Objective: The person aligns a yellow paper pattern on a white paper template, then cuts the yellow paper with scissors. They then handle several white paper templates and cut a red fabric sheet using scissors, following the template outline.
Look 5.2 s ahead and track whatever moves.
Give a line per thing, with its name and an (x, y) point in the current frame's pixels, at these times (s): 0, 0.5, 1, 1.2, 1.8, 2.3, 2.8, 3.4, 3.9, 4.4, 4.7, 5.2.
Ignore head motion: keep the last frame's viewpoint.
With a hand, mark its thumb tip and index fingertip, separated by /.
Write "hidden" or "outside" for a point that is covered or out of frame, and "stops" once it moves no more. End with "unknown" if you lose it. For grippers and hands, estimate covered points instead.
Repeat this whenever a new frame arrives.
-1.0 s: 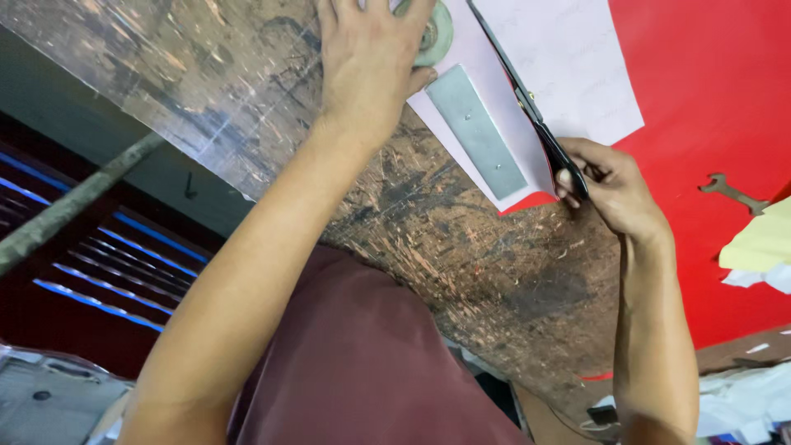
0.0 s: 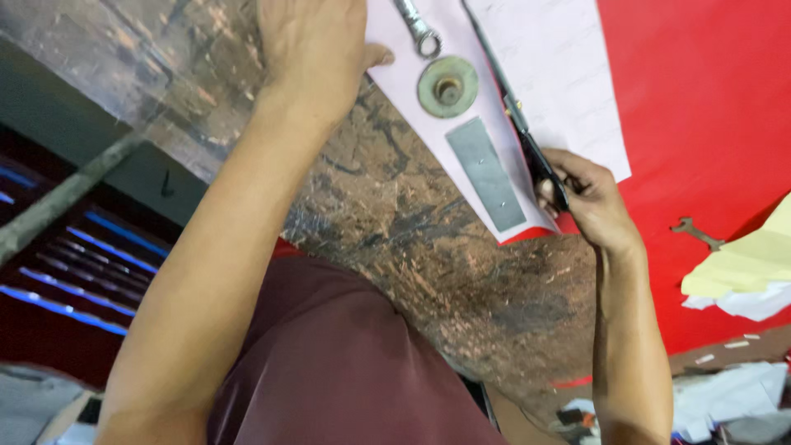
black tailor scissors: (518, 119) (513, 96) (499, 63) (490, 41) (471, 1) outside outside (486, 130) (284, 174) (156, 54) (147, 25) (146, 31)
right hand: (538, 183)/(531, 154) (530, 162)/(524, 138) (516, 132)/(509, 111) (511, 117)/(504, 90) (493, 84)/(490, 63) (474, 55)/(474, 32) (466, 39)/(466, 15) (482, 207)/(468, 182) (286, 237)/(283, 212) (112, 114)/(123, 99) (82, 78)/(110, 54) (86, 73)/(120, 58)

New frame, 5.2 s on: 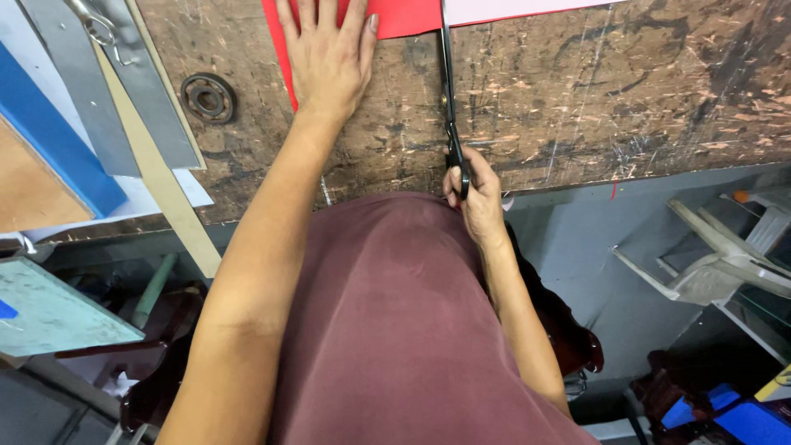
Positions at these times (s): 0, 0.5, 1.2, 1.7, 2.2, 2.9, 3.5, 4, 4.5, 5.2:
black tailor scissors: (451, 121) (446, 103) (442, 78) (439, 104) (634, 136) outside outside outside stops
white paper template with red fabric strip: (519, 7) (519, 7) (519, 7) (519, 7) (519, 7) (519, 7) (519, 7) (519, 7) outside (692, 105)
left hand: (368, 20)/outside (370, 20)/outside (371, 22)/outside (367, 24)/outside (506, 11)/outside outside outside outside outside (531, 118)/(519, 80)
right hand: (453, 167)/(449, 150) (447, 149)/(442, 131) (443, 115)/(436, 98) (447, 153)/(445, 133) (637, 176)/(620, 182) outside outside outside unknown

